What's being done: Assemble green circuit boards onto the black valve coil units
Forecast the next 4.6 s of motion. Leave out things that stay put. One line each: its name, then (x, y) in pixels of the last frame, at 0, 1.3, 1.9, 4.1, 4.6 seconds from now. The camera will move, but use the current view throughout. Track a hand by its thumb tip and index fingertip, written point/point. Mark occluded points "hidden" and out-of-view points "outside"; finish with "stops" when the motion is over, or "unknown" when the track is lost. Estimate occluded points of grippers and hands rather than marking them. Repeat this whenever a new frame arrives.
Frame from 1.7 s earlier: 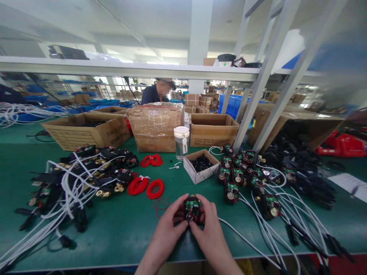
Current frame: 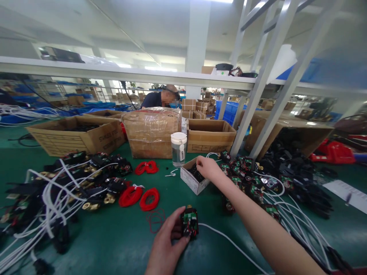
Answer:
black valve coil unit with green board and white cable: (190, 222) (189, 223) (188, 222) (257, 202) (253, 173)
left hand: (186, 236)/(184, 209) (185, 239)/(186, 210) (186, 239)/(187, 212) (250, 215)/(239, 187) (245, 180)/(250, 167)
right hand: (196, 167)/(196, 167) (197, 230)/(201, 229) (193, 229)/(198, 231) (259, 206)/(252, 194) (255, 172)/(258, 173)

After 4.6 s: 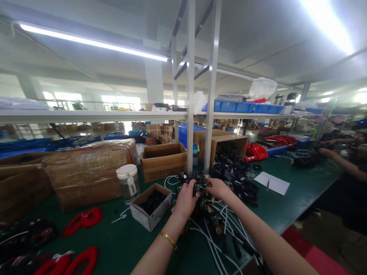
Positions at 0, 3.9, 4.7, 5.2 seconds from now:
left hand: (195, 197)/(197, 183) (142, 268)/(123, 261) outside/(122, 267) outside/(138, 257)
right hand: (203, 187)/(206, 186) (156, 239)/(158, 253) (175, 256)/(174, 263) (171, 260)/(163, 259)

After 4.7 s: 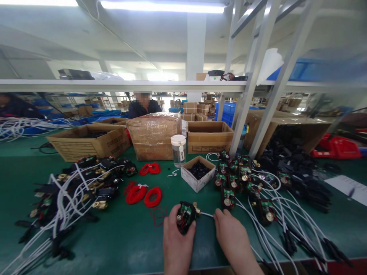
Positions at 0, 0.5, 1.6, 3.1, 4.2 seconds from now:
black valve coil unit with green board and white cable: (185, 217) (193, 220) (199, 218) (195, 218) hidden
short thin red wire: hidden hidden hidden (157, 212) (167, 203)
left hand: (189, 221)/(178, 206) (190, 231)/(190, 204) (199, 231)/(193, 203) (152, 209)/(155, 215) (167, 203)/(167, 208)
right hand: (219, 216)/(217, 221) (216, 217)/(208, 214) (208, 216)/(194, 204) (209, 217)/(200, 209) (170, 205)/(170, 207)

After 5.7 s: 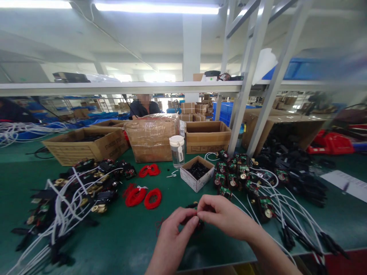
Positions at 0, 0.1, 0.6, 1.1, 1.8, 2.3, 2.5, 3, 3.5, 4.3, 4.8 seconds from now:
short thin red wire: (197, 215) (196, 213) (197, 213) (198, 216) (194, 224) (194, 224) (196, 221) (197, 224) (196, 221) (195, 222) (195, 216)
left hand: (198, 217)/(202, 217) (198, 215)/(201, 216) (195, 212)/(194, 216) (186, 207)/(190, 214) (193, 222)/(193, 227) (192, 222)/(192, 227) (192, 221)/(192, 226) (196, 227)/(196, 230) (191, 221)/(191, 225) (189, 221)/(191, 225) (187, 218)/(191, 221)
right hand: (201, 216)/(200, 219) (200, 215)/(198, 218) (202, 211)/(198, 214) (202, 220)/(202, 220) (200, 229)/(198, 227) (198, 230)/(197, 228) (202, 222)/(204, 224) (202, 233)/(199, 224) (202, 226)/(202, 222) (202, 226)/(202, 229) (202, 213)/(202, 214)

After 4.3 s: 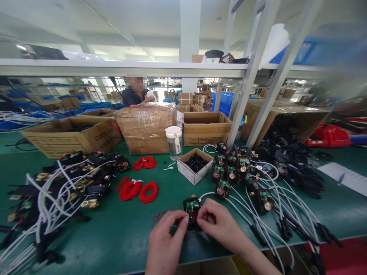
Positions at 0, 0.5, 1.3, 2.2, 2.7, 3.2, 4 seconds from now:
short thin red wire: (193, 217) (193, 211) (190, 202) hidden hidden hidden hidden
left hand: (187, 216)/(189, 220) (185, 214)/(189, 216) (182, 200)/(185, 203) (184, 200)/(183, 200) (183, 199)/(185, 198) (182, 198)/(185, 199) (186, 197)/(185, 199)
right hand: (200, 221)/(200, 224) (201, 208)/(201, 209) (197, 199)/(197, 203) (197, 199)/(195, 200) stops

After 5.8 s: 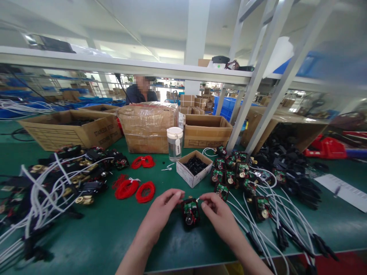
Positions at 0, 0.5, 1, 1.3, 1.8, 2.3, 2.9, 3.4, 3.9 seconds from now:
left hand: (182, 193)/(186, 195) (185, 203)/(184, 201) (184, 204)/(184, 202) (183, 207)/(183, 201) (185, 217)/(181, 202) (185, 221)/(179, 203) (184, 209)/(184, 200) (186, 221)/(184, 205) (187, 223)/(183, 203)
right hand: (202, 204)/(199, 201) (189, 201)/(186, 203) (187, 202)/(187, 204) (187, 203)/(188, 204) (187, 202)/(187, 204) (195, 198)/(191, 197) (196, 202)/(197, 204) (202, 216)/(199, 214) (201, 222)/(199, 215)

